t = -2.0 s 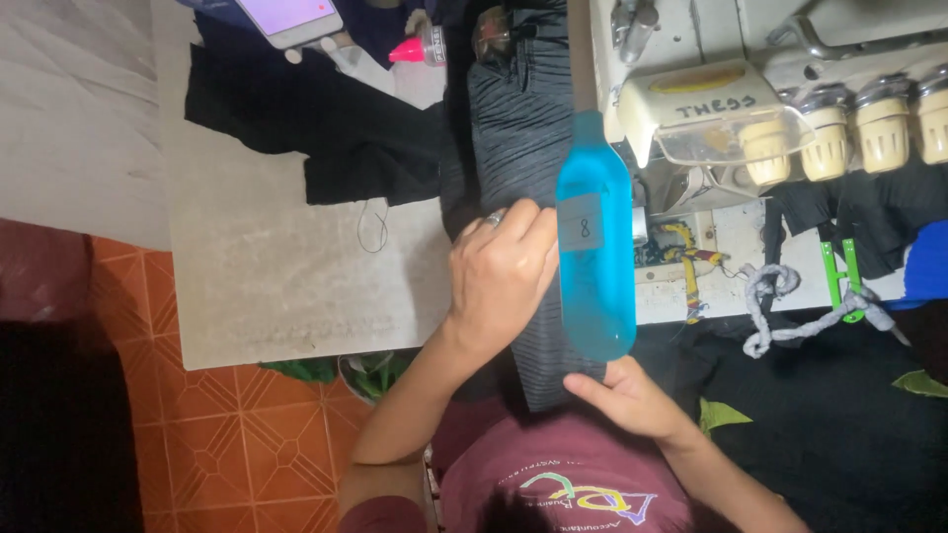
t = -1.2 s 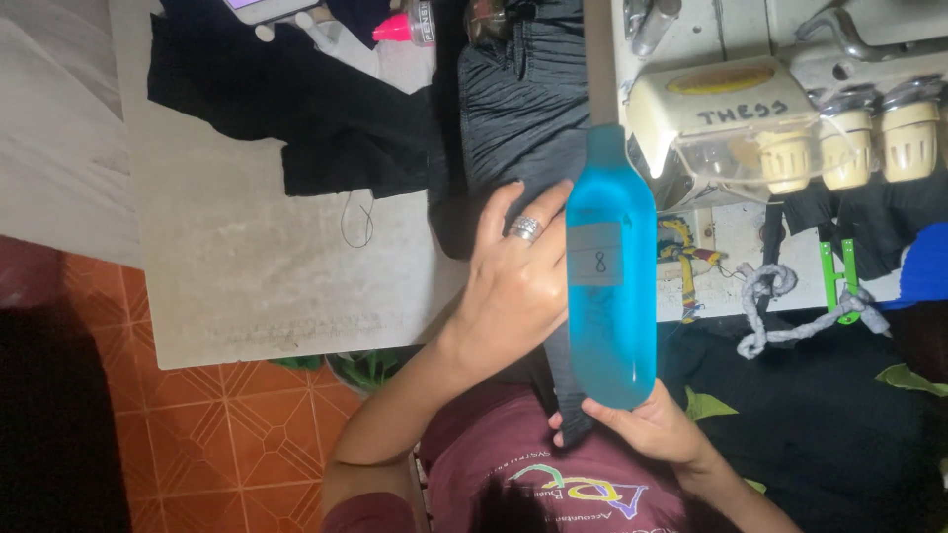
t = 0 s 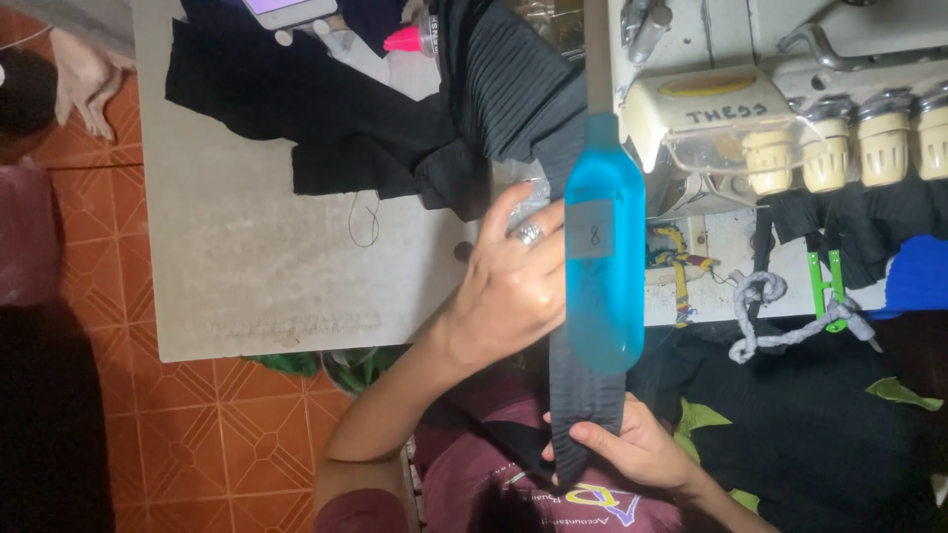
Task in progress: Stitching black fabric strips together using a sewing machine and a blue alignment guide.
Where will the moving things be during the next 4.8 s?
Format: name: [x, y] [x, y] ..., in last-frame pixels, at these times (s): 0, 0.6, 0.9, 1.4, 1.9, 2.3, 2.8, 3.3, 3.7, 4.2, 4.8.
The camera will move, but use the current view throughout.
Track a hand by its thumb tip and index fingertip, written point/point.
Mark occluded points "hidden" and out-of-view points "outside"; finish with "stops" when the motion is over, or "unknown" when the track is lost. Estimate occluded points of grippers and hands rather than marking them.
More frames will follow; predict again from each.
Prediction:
black ribbed fabric piece with long strips: [551, 141] [551, 131] [547, 124] [546, 118] [538, 108] [537, 103] [533, 101] [521, 75] [528, 52] [466, 106] [462, 138]
left hand: [584, 246]/[580, 251] [566, 261]/[565, 275] [578, 258]/[570, 268] [571, 257]/[574, 263] [582, 263]/[580, 263] [596, 272]/[589, 260] [580, 266]/[582, 264] [591, 239]/[578, 172] [580, 187]/[572, 96] [541, 138]/[499, 149] [563, 257]/[582, 207]
right hand: [573, 429]/[548, 426] [572, 421]/[544, 423] [567, 420]/[538, 425] [569, 410]/[543, 434] [579, 393]/[598, 348] [585, 380]/[611, 328] [591, 334]/[598, 304] [607, 289]/[591, 257] [574, 302]/[589, 270] [590, 332]/[580, 356] [618, 330]/[606, 317]

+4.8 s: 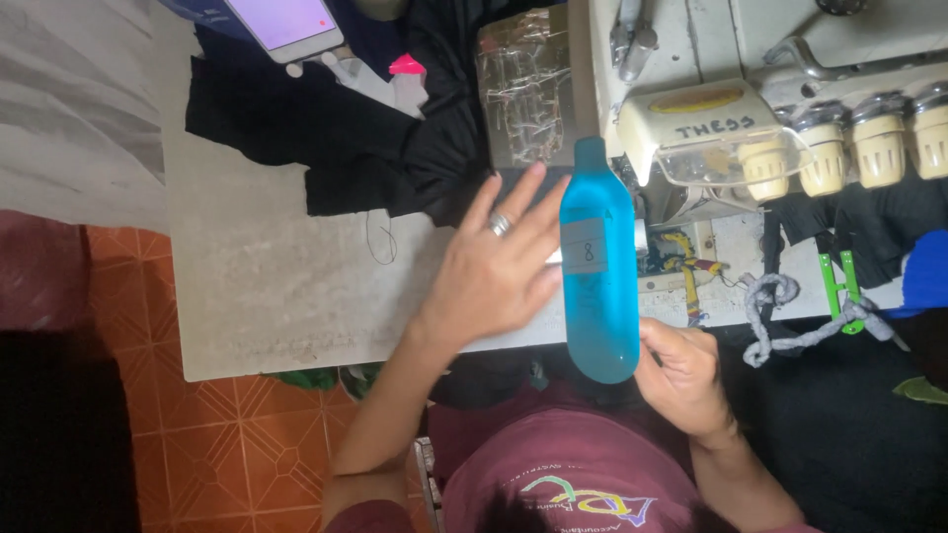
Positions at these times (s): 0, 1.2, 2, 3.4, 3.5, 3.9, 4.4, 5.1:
black ribbed fabric piece with long strips: [459, 155] [460, 149] [458, 209] [549, 228] [548, 213] [550, 155] [551, 149] [550, 140]
left hand: [563, 264]/[579, 215] [547, 211]/[557, 166] [592, 261]/[596, 226] [603, 274]/[578, 267] [607, 280]/[579, 268] [554, 255]/[556, 277] [583, 261]/[561, 276] [552, 253]/[557, 275]
right hand: [622, 333]/[610, 322] [661, 282]/[650, 255] [578, 374]/[560, 373] [572, 464]/[542, 463] [571, 462]/[545, 463] [568, 457]/[540, 439] [566, 455]/[540, 451] [564, 450]/[540, 432]

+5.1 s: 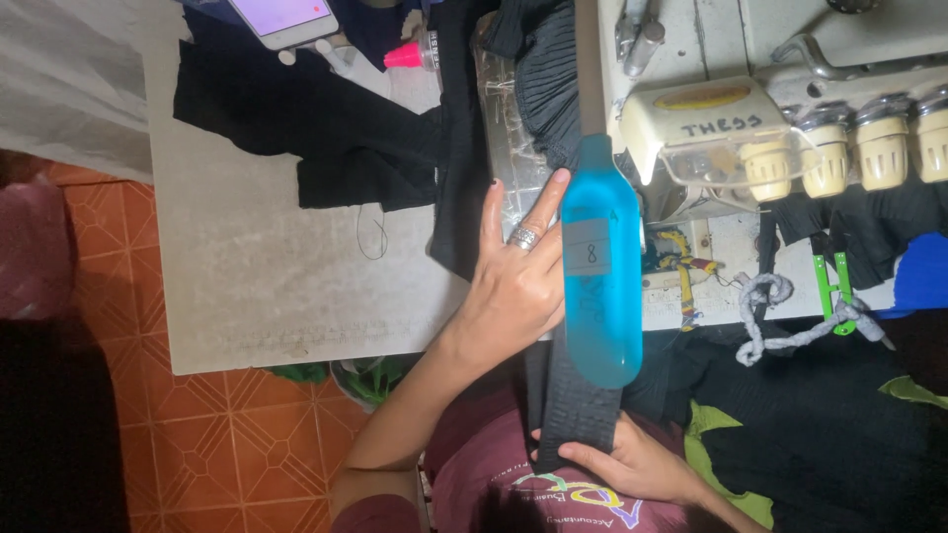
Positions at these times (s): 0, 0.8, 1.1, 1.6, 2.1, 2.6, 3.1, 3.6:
black ribbed fabric piece with long strips: [554, 133] [550, 125] [551, 125] [554, 147] [538, 133] [542, 140] [528, 120] [501, 130]
left hand: [556, 248]/[560, 270] [604, 275]/[589, 268] [602, 273]/[591, 266] [591, 267]/[594, 261] [589, 255]/[587, 212] [573, 188]/[570, 110] [507, 147]/[471, 74] [465, 399]/[455, 372]
right hand: [561, 446]/[537, 428] [582, 410]/[589, 385] [588, 410]/[627, 361] [578, 365]/[550, 379] [628, 305]/[559, 309] [591, 313]/[547, 317] [570, 351]/[562, 305] [540, 391]/[520, 379]

